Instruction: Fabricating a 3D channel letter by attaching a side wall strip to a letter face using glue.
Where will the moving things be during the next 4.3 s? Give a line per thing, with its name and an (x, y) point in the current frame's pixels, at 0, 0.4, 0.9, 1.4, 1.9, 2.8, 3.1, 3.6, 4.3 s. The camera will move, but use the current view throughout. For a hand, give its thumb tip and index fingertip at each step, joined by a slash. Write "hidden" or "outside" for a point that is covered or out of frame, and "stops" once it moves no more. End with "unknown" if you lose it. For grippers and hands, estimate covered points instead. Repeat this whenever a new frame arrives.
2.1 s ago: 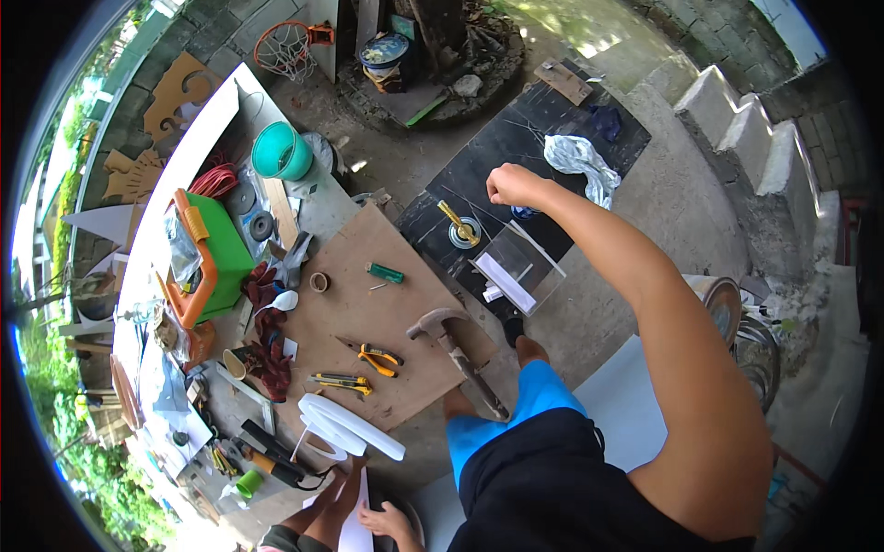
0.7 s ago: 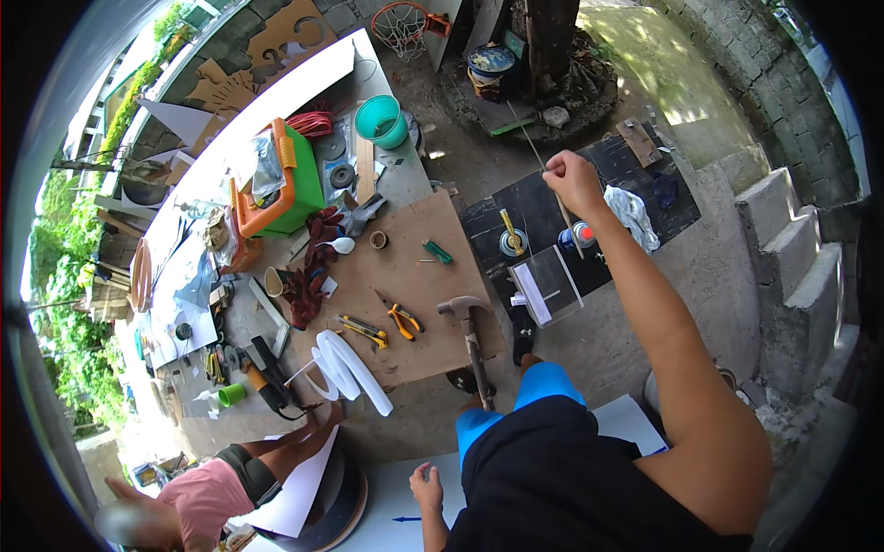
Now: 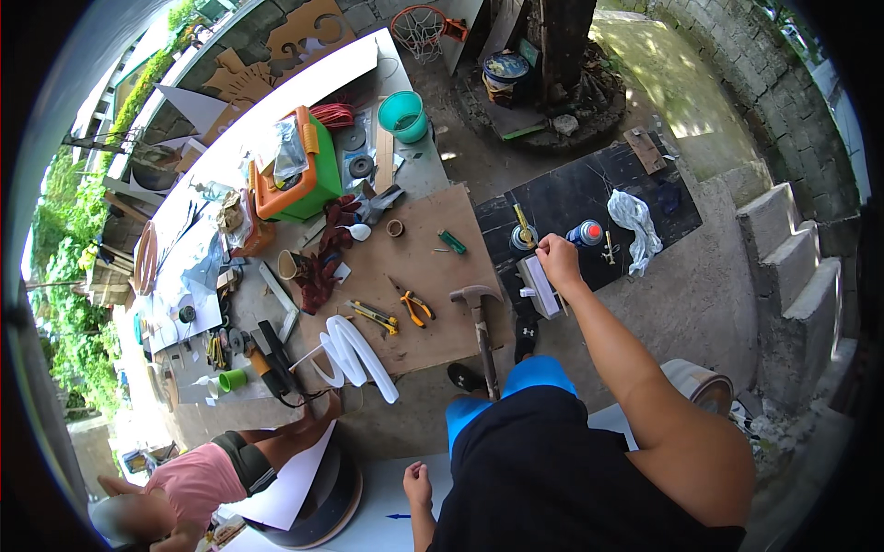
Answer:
thin wooden stick: (551, 276) (551, 278) (551, 279) (551, 279) (550, 280) (520, 295) (403, 378) (389, 364) (362, 346)
left hand: (424, 465)/(420, 462) (423, 462)/(420, 459) (423, 463)/(419, 460) (424, 465)/(420, 461) (424, 464)/(420, 461) (400, 432)/(397, 426) (348, 429)/(347, 423) (323, 407)/(320, 402) (351, 339)/(344, 332)
right hand: (537, 250)/(542, 247) (537, 252)/(543, 249) (537, 253)/(542, 249) (536, 254)/(542, 248) (536, 253)/(541, 248) (513, 288)/(525, 278) (409, 381)/(414, 371) (393, 366)/(394, 362) (366, 357)/(365, 344)

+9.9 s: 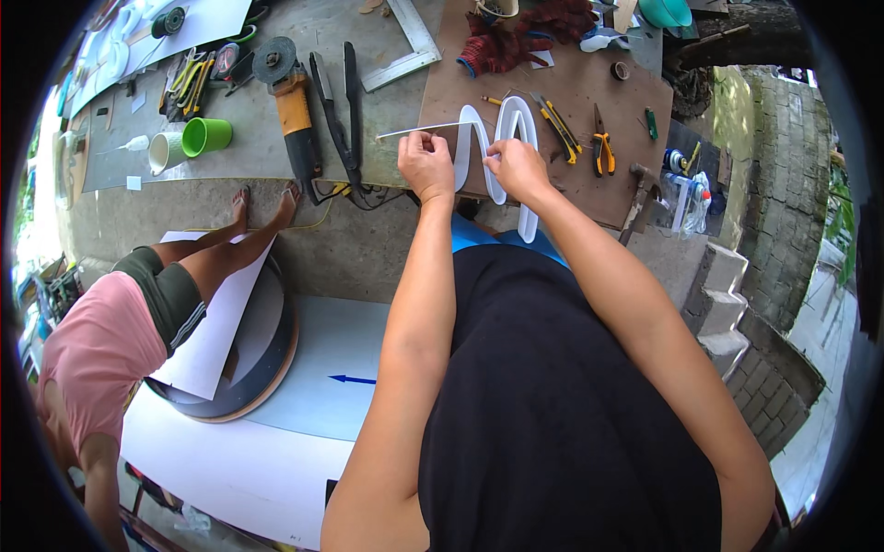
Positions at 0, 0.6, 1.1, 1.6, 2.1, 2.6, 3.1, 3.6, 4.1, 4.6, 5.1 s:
white 3D channel letter with side strip: (495, 159) (493, 151) (481, 147) (497, 152) (500, 158) (500, 160) (494, 155) (491, 153) (496, 153) (499, 157) (496, 162)
left hand: (434, 137)/(432, 140) (411, 146)/(409, 150) (418, 140)/(396, 146) (417, 132)/(406, 130) (449, 137)/(426, 130) (473, 137)/(442, 133) (436, 131)/(426, 133) (407, 136)/(399, 139) (403, 134)/(394, 134) (409, 133)/(402, 128) (373, 124)/(366, 124)
right hand: (486, 161)/(491, 155) (486, 161)/(487, 156) (469, 163)/(469, 163) (486, 165)/(487, 165) (489, 161)/(497, 161) (488, 161)/(498, 162) (487, 159)/(495, 162) (488, 162)/(495, 165) (497, 163)/(504, 166) (478, 139)/(490, 129) (479, 136)/(489, 130)

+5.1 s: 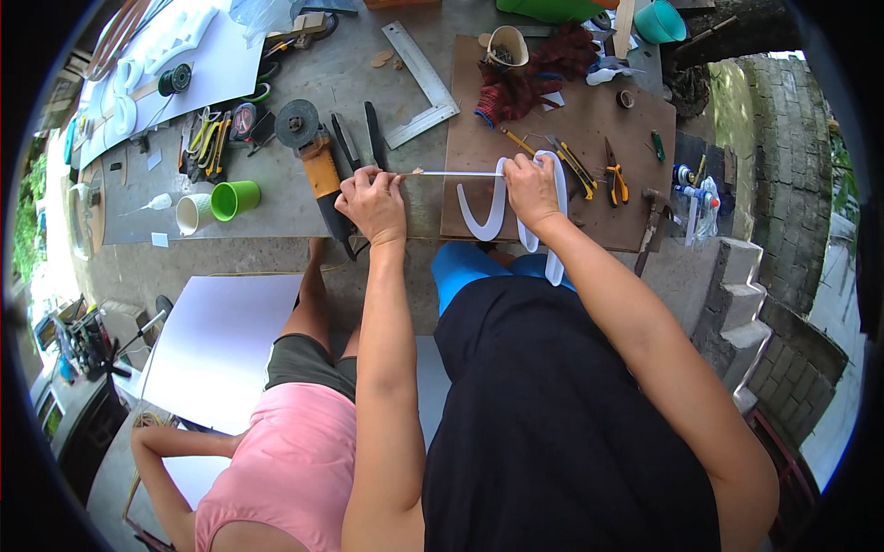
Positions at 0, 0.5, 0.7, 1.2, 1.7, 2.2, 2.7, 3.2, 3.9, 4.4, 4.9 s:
left hand: (399, 177)/(393, 178) (365, 175)/(360, 178) (324, 176)/(316, 180) (411, 184)/(411, 158) (430, 183)/(428, 180) (436, 188)/(435, 188) (463, 214)/(458, 215) (428, 265)/(433, 256) (490, 266)/(503, 252) (485, 271)/(497, 266) (469, 228)/(484, 236)
right hand: (500, 179)/(509, 174) (510, 177)/(506, 177) (514, 174)/(515, 172) (476, 187)/(472, 168) (478, 181)/(467, 173) (478, 182)/(467, 175) (475, 171)/(466, 165) (442, 290)/(424, 279) (512, 276)/(501, 267) (497, 281)/(487, 274) (490, 271)/(479, 241)

